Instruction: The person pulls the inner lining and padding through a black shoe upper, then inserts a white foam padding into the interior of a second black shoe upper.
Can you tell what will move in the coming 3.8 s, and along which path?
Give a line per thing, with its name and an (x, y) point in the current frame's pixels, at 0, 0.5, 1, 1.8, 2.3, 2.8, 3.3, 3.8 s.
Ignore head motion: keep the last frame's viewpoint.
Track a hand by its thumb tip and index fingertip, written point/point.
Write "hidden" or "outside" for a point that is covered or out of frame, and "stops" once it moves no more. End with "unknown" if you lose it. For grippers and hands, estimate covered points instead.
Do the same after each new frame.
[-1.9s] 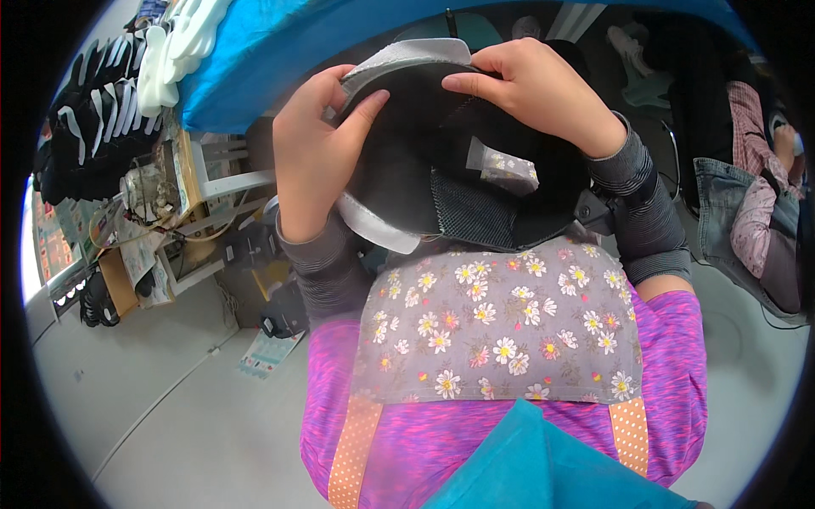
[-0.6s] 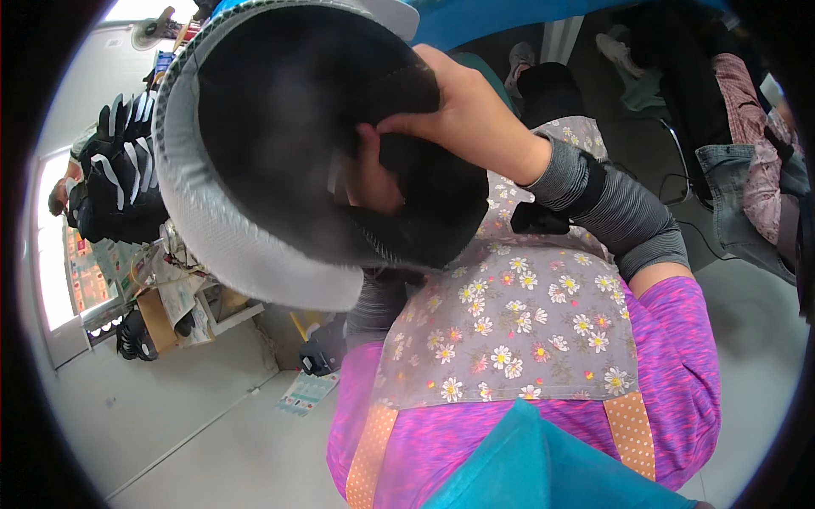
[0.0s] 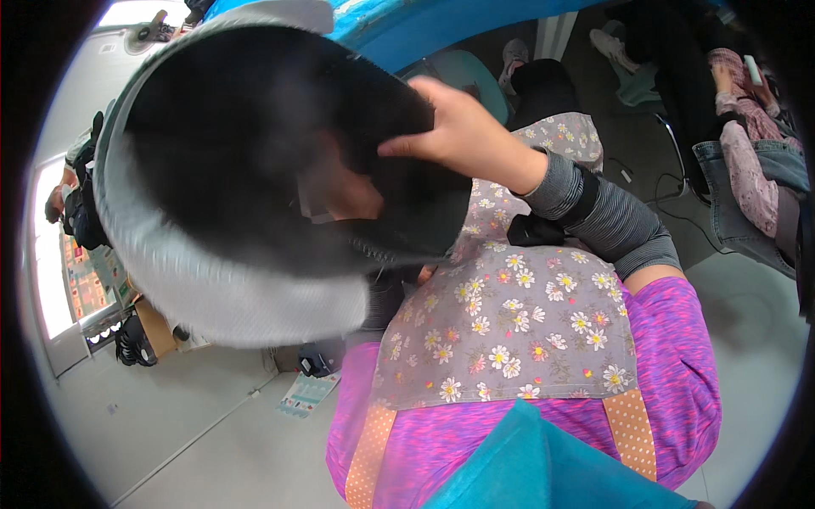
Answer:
black shoe upper with white edging: (280, 172) (270, 171) (302, 70) (404, 258) (395, 269) (416, 273) (409, 228) (528, 117)
left hand: (309, 132)/(321, 110) (298, 130)/(333, 104) (334, 116)/(360, 104) (304, 136)/(356, 90) (297, 149)/(327, 99) (298, 158)/(338, 101) (378, 121)/(394, 95) (448, 113)/(432, 117)
right hand: (384, 146)/(388, 103) (398, 176)/(369, 138) (398, 72)/(404, 72) (449, 169)/(428, 131) (388, 141)/(408, 100) (366, 127)/(382, 93) (377, 97)/(379, 64) (438, 69)/(424, 40)

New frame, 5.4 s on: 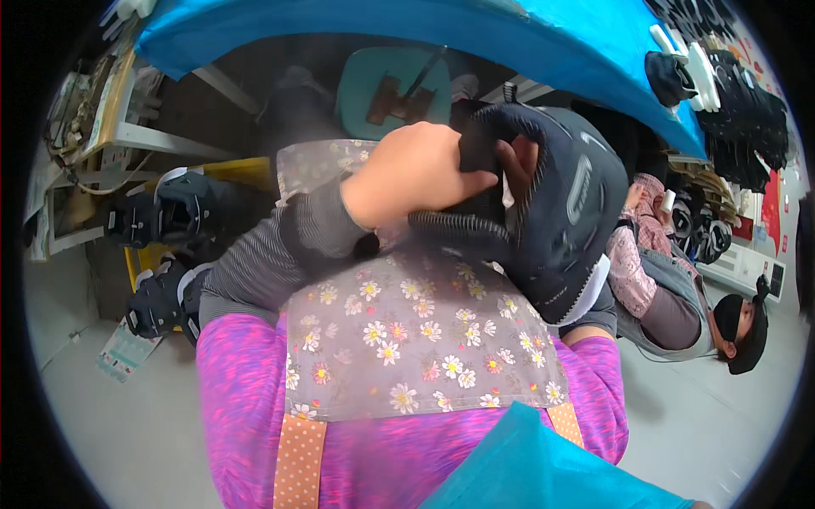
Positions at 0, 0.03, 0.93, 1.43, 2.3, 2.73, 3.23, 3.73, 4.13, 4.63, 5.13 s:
black shoe upper with white edging: (541, 210) (536, 206) (576, 186) (561, 159) (537, 161) (517, 232) (579, 168) (559, 151) (551, 164) (541, 99) (382, 84)
left hand: (487, 181)/(454, 166) (485, 177)/(452, 163) (510, 184)/(476, 178) (494, 143)/(471, 133) (454, 123)/(442, 128) (444, 149)/(441, 135) (508, 158)/(490, 154) (452, 104)/(459, 77) (453, 107)/(462, 78) (435, 72)/(433, 33) (391, 93)/(401, 60)
right hand: (493, 160)/(510, 114) (493, 158)/(510, 112) (493, 143)/(505, 98) (505, 155)/(510, 104) (470, 131)/(476, 82) (508, 137)/(511, 117) (514, 144)/(509, 122) (494, 140)/(493, 113) (499, 150)/(497, 115) (494, 155)/(492, 112) (443, 104)/(457, 76)

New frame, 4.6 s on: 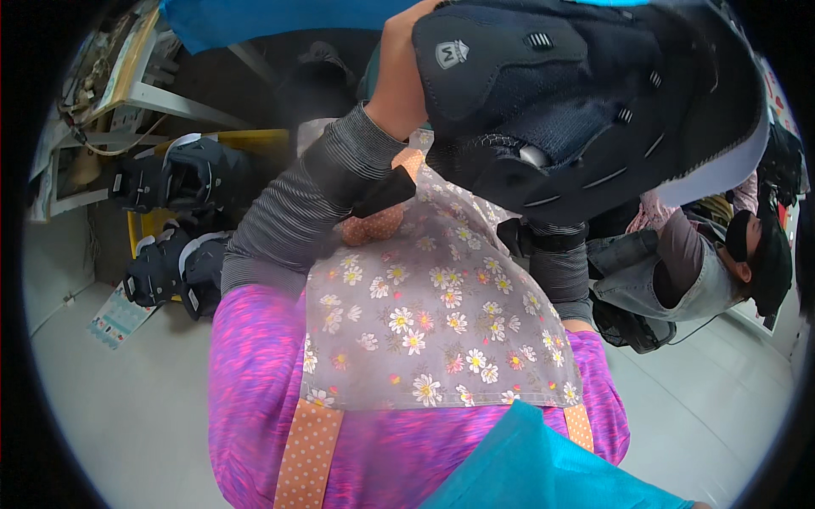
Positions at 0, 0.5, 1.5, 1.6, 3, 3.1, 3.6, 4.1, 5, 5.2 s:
black shoe upper with white edging: (586, 102) (425, 63) (341, 237) (353, 241) (343, 238) (340, 238) (569, 121) (598, 82) (592, 26) (555, 10)
left hand: (487, 58)/(488, 20) (436, 73)/(446, 42) (338, 37)/(390, 25) (350, 44)/(390, 27) (360, 88)/(369, 54) (349, 94)/(367, 53) (493, 111)/(467, 123) (540, 150)/(530, 17) (538, 78)/(516, 20) (492, 65)/(469, 12)
right hand: (533, 150)/(534, 107) (485, 92)/(499, 67) (436, 56)/(471, 40) (439, 58)/(476, 40) (437, 82)/(446, 57) (428, 72)/(429, 45) (481, 94)/(478, 67) (453, 95)/(471, 61) (576, 69)/(560, 28) (555, 50)/(543, 17)

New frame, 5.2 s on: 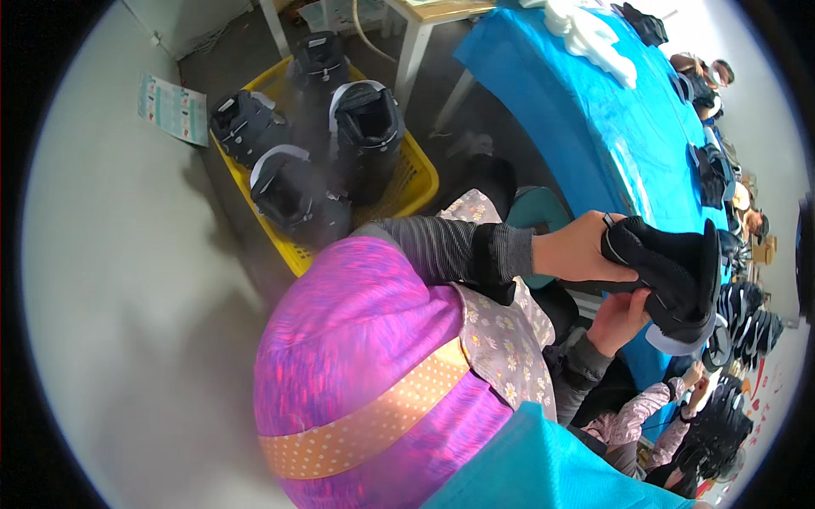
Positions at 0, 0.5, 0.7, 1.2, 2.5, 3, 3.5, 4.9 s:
black shoe upper with white edging: (669, 277) (561, 93) (264, 33) (231, 106) (236, 116) (253, 110) (241, 102) (232, 122)
left hand: (630, 282)/(642, 250) (498, 116)/(483, 68) (266, 33)/(225, 32) (234, 96)/(216, 101) (215, 103)/(212, 122) (238, 100)/(234, 110) (224, 89)/(209, 98) (211, 108)/(199, 105)
right hand: (648, 296)/(656, 274) (581, 241)/(595, 213) (594, 272)/(594, 255) (596, 276)/(593, 266) (589, 288)/(586, 280) (588, 289)/(585, 282) (587, 294)/(585, 285) (603, 280)/(597, 276)

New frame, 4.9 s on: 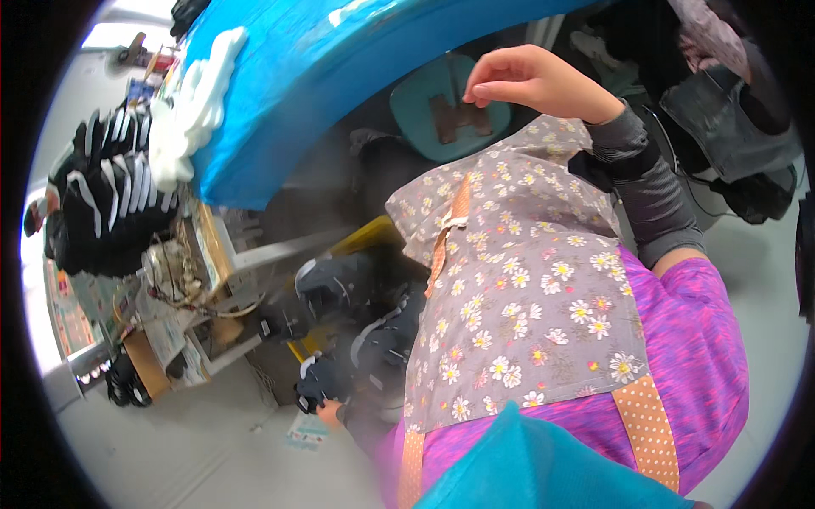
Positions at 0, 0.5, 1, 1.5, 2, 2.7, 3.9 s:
left hand: (312, 396)/(309, 403) (438, 196)/(412, 126) (541, 105)/(517, 56) (292, 50)/(271, 47) (295, 51)/(275, 47) (292, 58)/(272, 54) outside/(301, 7)
right hand: (480, 95)/(476, 97) (387, 40)/(381, 49) (351, 6)/(349, 1) outside unknown

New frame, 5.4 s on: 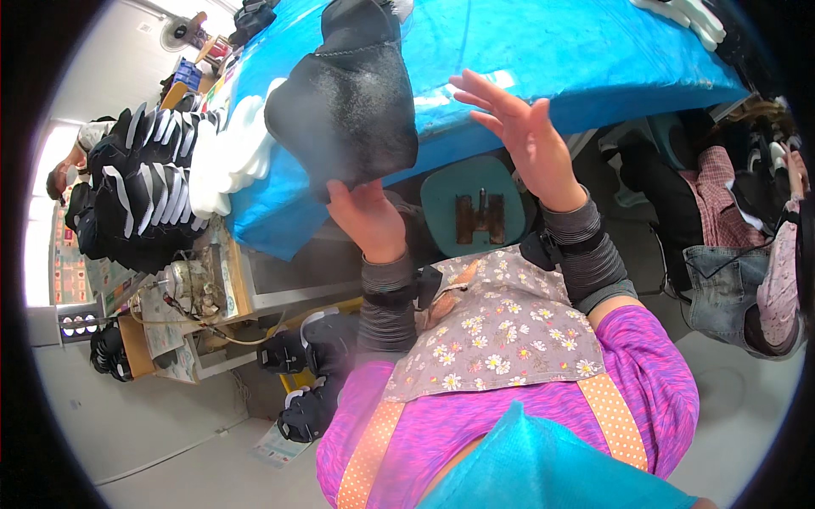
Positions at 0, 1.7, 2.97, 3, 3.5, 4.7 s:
black shoe upper with lining turned out: (346, 108) (389, 93) stops
white foam padding: (259, 137) (259, 137) (258, 129) (256, 130) (275, 135) (302, 144)
left hand: (332, 178)/(327, 145) (273, 121)/(248, 118) (270, 153)/(251, 148) (268, 154)/(249, 149) (264, 157)/(254, 163) (281, 153)/(279, 174)
right hand: (550, 97)/(468, 71) (574, 98)/(489, 106) (610, 126)/(529, 139) (610, 126)/(531, 140) (584, 115)/(529, 134) (372, 216)/(357, 183)

